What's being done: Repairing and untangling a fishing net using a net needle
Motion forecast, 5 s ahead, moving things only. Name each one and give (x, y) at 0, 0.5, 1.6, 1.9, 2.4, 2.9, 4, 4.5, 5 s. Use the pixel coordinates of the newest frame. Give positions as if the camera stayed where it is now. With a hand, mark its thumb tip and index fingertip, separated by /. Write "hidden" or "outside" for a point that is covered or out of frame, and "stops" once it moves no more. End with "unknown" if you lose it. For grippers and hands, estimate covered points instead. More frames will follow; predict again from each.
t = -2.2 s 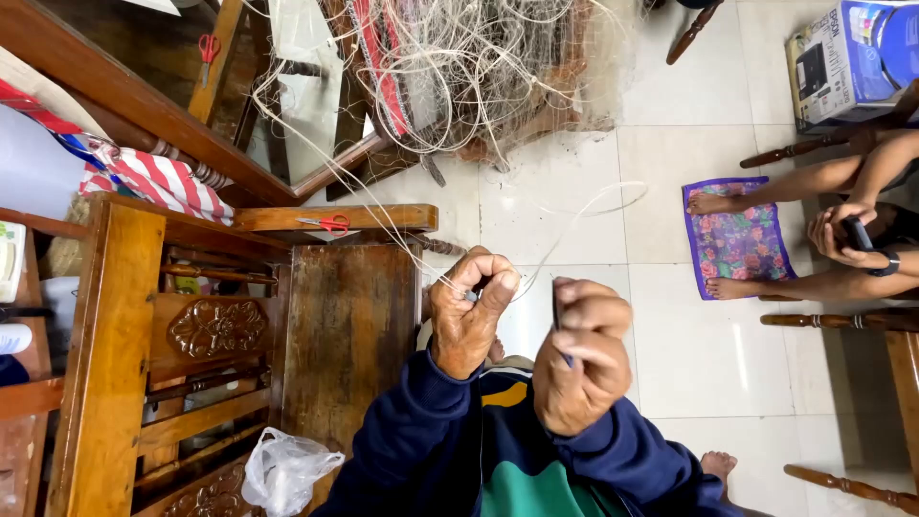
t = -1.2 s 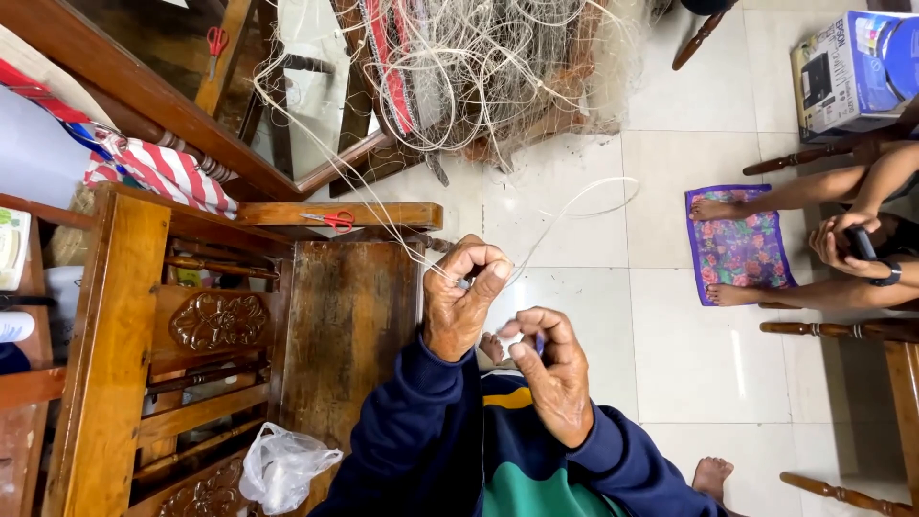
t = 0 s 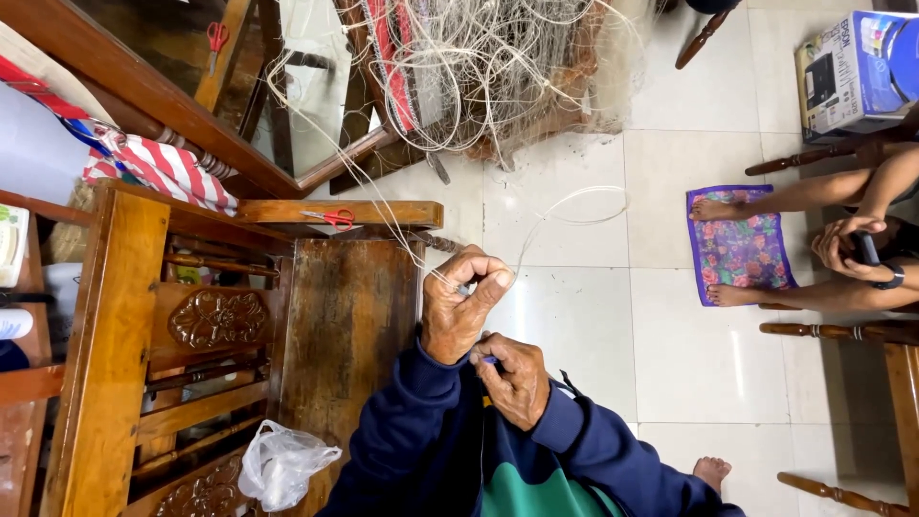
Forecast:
blue net needle: (490, 359) (487, 344) (496, 342) (490, 340) (484, 340) (482, 348) (464, 284) (461, 299) (446, 283)
white fishing net cord: (416, 258) (409, 256) (407, 244) (410, 243) (406, 248) (406, 252) (358, 275) stops
left hand: (508, 274)/(504, 279) (487, 263)/(489, 267) (481, 256)/(487, 262) (485, 258)/(491, 266) (479, 255)/(485, 263) (475, 260)/(483, 269) (430, 290)/(435, 299) stops
right hand: (479, 356)/(475, 361) (477, 336)/(477, 348) (480, 336)/(476, 345) (475, 334)/(477, 347) (470, 334)/(477, 347) (465, 341)/(475, 344) (482, 279)/(469, 274) (483, 292)/(466, 277) (463, 257)/(456, 266)

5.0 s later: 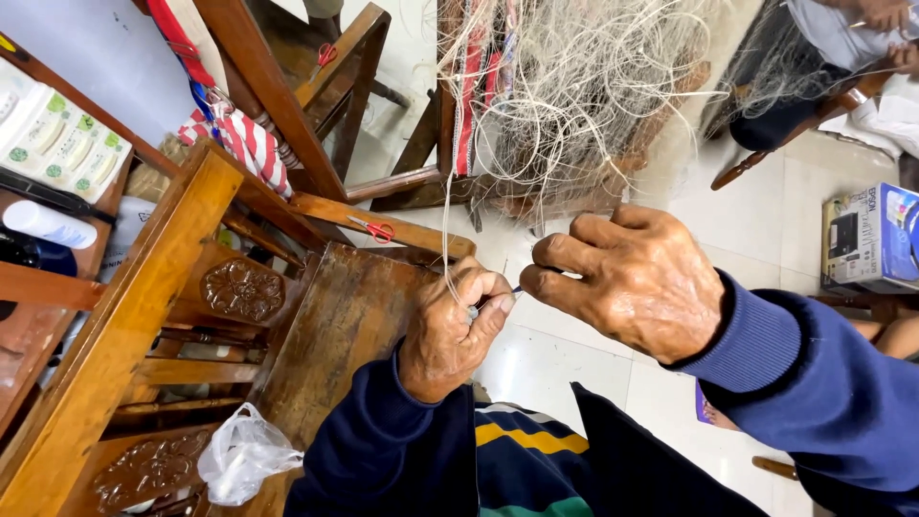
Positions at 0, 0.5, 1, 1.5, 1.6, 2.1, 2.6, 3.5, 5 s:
blue net needle: (521, 287) (514, 297) (513, 312) (535, 311) (535, 313) (527, 324) (549, 367) (564, 381) (525, 407)
white fishing net cord: (445, 258) (435, 257) (433, 252) (452, 254) (453, 254) (476, 254) (488, 248) (472, 262) (462, 267)
left hand: (505, 291)/(501, 301) (496, 288)/(494, 298) (507, 293)/(507, 299) (519, 292)/(521, 302) (526, 293)/(524, 303) (550, 299)/(547, 307) (549, 295)/(542, 309) (529, 295)/(525, 300) (521, 304)/(514, 313)
right hand: (544, 268)/(534, 275) (515, 285)/(532, 279) (523, 311)/(517, 299) (530, 335)/(530, 307) (529, 344)/(530, 309) (525, 324)/(526, 311) (519, 413)/(497, 422) (553, 387)/(551, 371) (520, 398)/(508, 409)

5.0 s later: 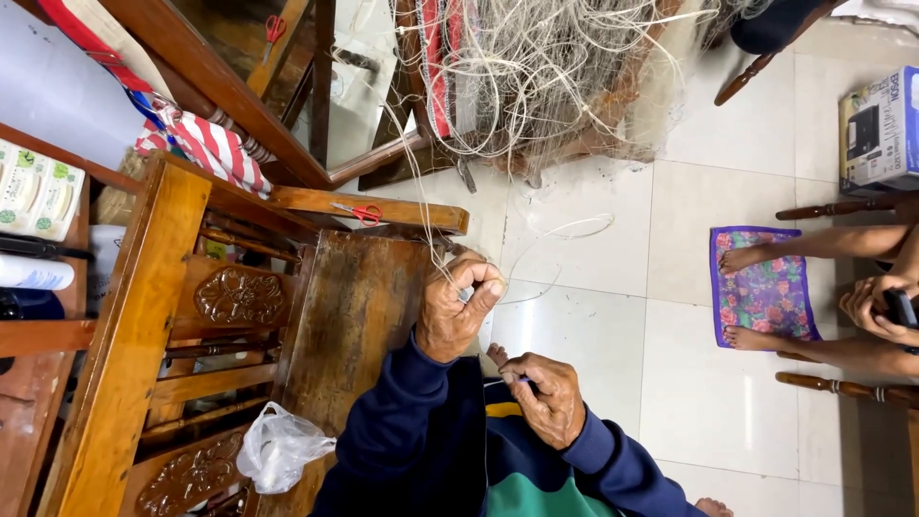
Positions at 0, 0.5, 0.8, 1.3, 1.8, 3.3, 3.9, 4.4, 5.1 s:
blue net needle: (524, 379) (522, 369) (549, 350) (557, 281) (611, 297) (624, 305) (634, 306) (635, 301) (626, 300)
white fishing net cord: (432, 251) (434, 250) (437, 252) (436, 252) (441, 248) (464, 229) (465, 226) (453, 233) (431, 250)
left hand: (499, 282)/(496, 290) (503, 283)/(500, 288) (511, 282)/(508, 287) (515, 288)/(514, 294) (534, 276)/(533, 281) (516, 271)/(521, 291) (518, 262)/(527, 264) (513, 261)/(515, 265) (492, 258)/(504, 286)
right hand: (517, 372)/(508, 383) (514, 360)/(506, 367) (514, 356)/(521, 324) (538, 279)/(525, 273) (618, 274)/(594, 266) (632, 281)/(614, 275) (642, 286)/(625, 278) (643, 275)/(627, 268) (636, 273)/(620, 265)

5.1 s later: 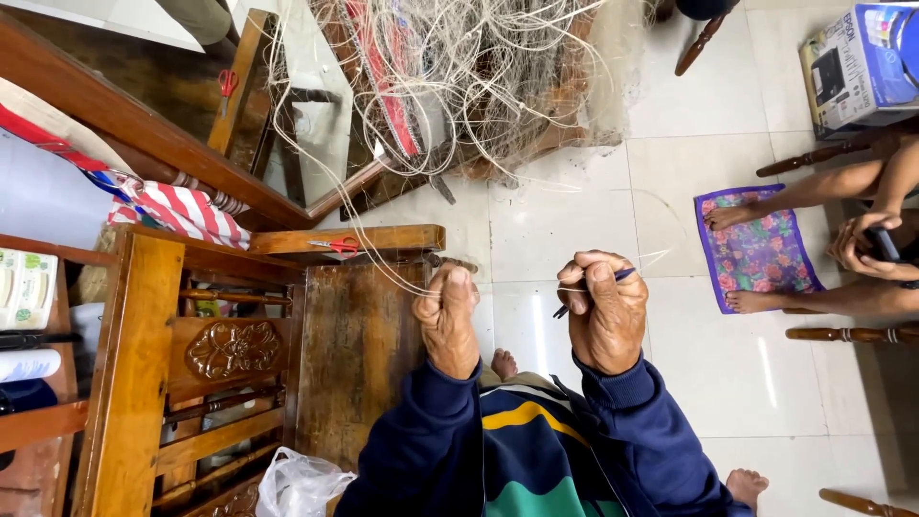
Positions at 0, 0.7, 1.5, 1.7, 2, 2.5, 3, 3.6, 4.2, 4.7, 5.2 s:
blue net needle: (593, 292) (586, 291) (582, 289) (582, 292) (583, 294) (583, 291) (574, 293) (565, 281) (571, 293) stops
white fishing net cord: (393, 276) (395, 270) (393, 271) (388, 274) (394, 266) (391, 265) (394, 261) (406, 264) (422, 261) (428, 257) (419, 251)
left hand: (454, 273)/(472, 298) (448, 266)/(474, 294) (456, 288)/(461, 279) (455, 300)/(462, 275) (458, 290)/(461, 273) (453, 285)/(461, 272) (437, 279)/(453, 273) (450, 299)/(469, 298) (458, 291)/(476, 298) (465, 303)/(481, 312) (475, 289)/(453, 293)
right hand: (598, 264)/(582, 258) (589, 262)/(573, 256) (586, 258)/(570, 253) (588, 259)/(573, 254) (589, 260)/(574, 256) (588, 258)/(573, 255) (573, 259)/(558, 257) (562, 248)/(546, 251) (567, 257)/(549, 257) (554, 250)/(538, 253) (567, 254)/(551, 252)

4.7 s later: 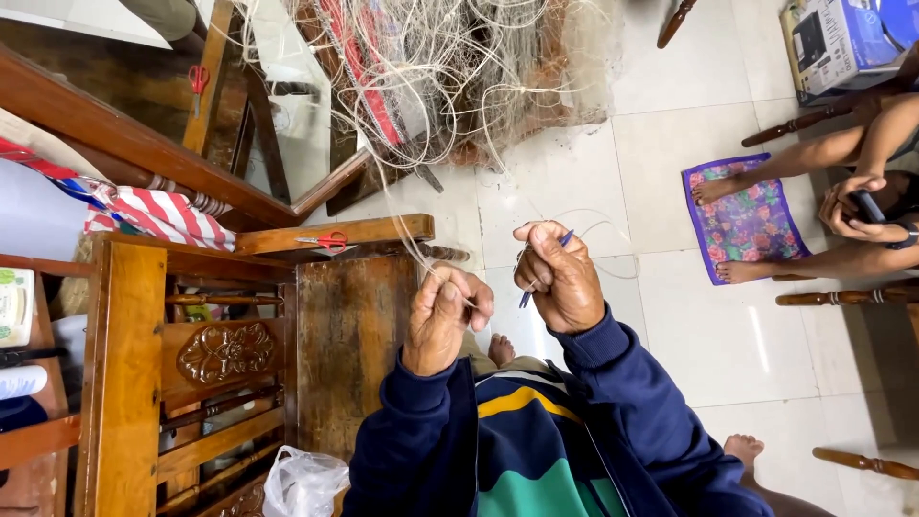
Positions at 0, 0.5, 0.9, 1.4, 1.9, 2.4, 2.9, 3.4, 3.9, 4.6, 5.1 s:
blue net needle: (547, 267) (551, 269) (554, 262) (561, 252) (548, 241) (549, 268) (535, 317) (535, 336) (499, 334) (405, 329) (390, 261)
white fishing net cord: (409, 244) (399, 238) (386, 245) (393, 238) (386, 247) (377, 250) (373, 251) (368, 258) (354, 269) (327, 273) (310, 287)
left hand: (449, 288)/(466, 296) (459, 273)/(437, 279) (447, 257)/(430, 269) (454, 255)/(435, 265) (452, 259)/(432, 268) (451, 262)/(430, 273) (451, 258)/(431, 272) (451, 264)/(431, 280) (435, 268)/(417, 287) (406, 280)/(395, 297) (388, 301)/(377, 319)
right hand: (537, 230)/(520, 233) (549, 233)/(533, 231) (553, 224)/(536, 223) (562, 212)/(547, 213) (543, 208)/(530, 200) (527, 258)/(540, 213) (506, 327)/(503, 308) (508, 335)/(508, 307) (539, 382)/(531, 374) (418, 349)/(408, 326) (414, 254)/(405, 258)

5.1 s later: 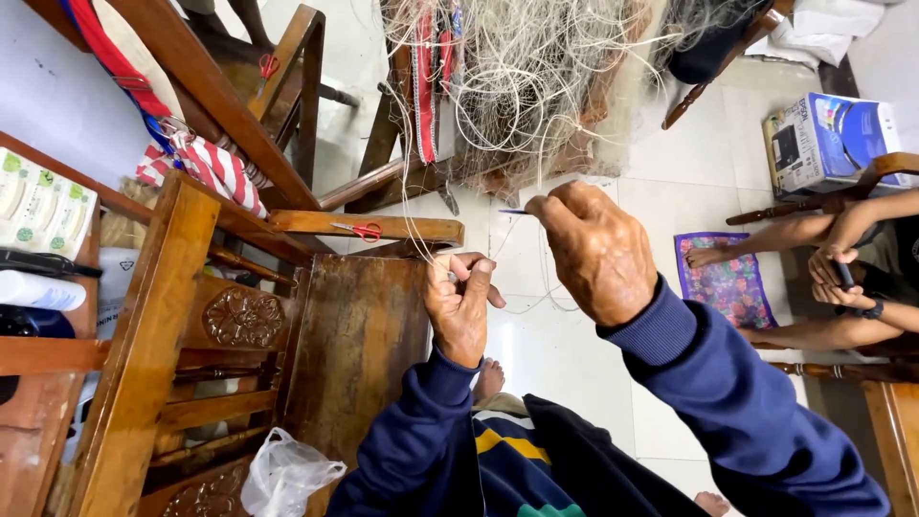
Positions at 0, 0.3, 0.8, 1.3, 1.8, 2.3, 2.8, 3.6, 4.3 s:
blue net needle: (520, 213) (497, 227) (464, 278) (474, 295) (504, 288) (487, 291) (485, 285) (504, 306) (525, 304)
white fishing net cord: (415, 238) (409, 245) (407, 241) (408, 241) (417, 244) (421, 254) (433, 251) (429, 246) (437, 240)
left hand: (482, 262)/(467, 276) (473, 264)/(457, 278) (475, 267)/(454, 282) (468, 266)/(453, 282) (481, 270)/(467, 284) (484, 279)/(467, 293) (489, 288)/(471, 299) (490, 286)/(468, 295) (495, 283)/(475, 293)
right hand: (544, 208)/(533, 212) (519, 217)/(509, 222) (491, 270)/(475, 260) (480, 281)/(474, 278) (479, 350)/(476, 350) (509, 291)/(496, 286) (497, 264)/(499, 273) (504, 307)/(504, 289) (502, 313)/(503, 304)

